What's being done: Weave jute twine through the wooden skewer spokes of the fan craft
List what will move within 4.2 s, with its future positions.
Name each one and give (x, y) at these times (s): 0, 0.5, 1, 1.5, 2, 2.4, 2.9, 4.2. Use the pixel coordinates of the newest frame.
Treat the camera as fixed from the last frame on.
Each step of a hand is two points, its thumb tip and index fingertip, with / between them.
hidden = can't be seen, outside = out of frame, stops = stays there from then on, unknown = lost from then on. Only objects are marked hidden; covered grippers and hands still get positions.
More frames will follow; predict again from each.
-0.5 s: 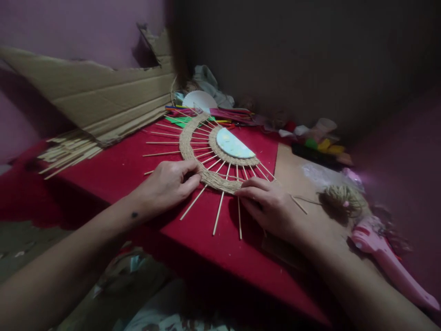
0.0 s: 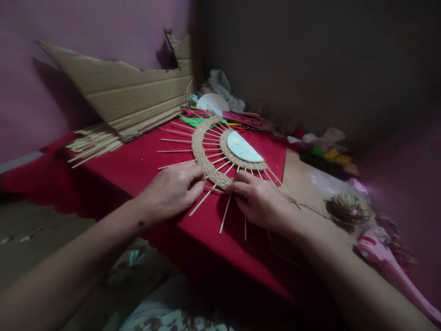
jute twine strand: (214, 190) (206, 190) (202, 205) (197, 215) (195, 187) (196, 175) (188, 165) (180, 169)
left hand: (203, 182)/(202, 188) (201, 186)/(200, 192) (189, 200)/(191, 206) (181, 217)/(183, 225) (182, 179)/(183, 183) (183, 162)/(184, 167) (180, 162)/(184, 165) (166, 169)/(168, 174)
right hand: (238, 195)/(226, 196) (217, 188)/(213, 189) (215, 190)/(212, 192) (215, 189)/(213, 191) (221, 182)/(215, 185) (221, 184)/(206, 179) (203, 172)/(199, 173) (201, 170)/(199, 173)

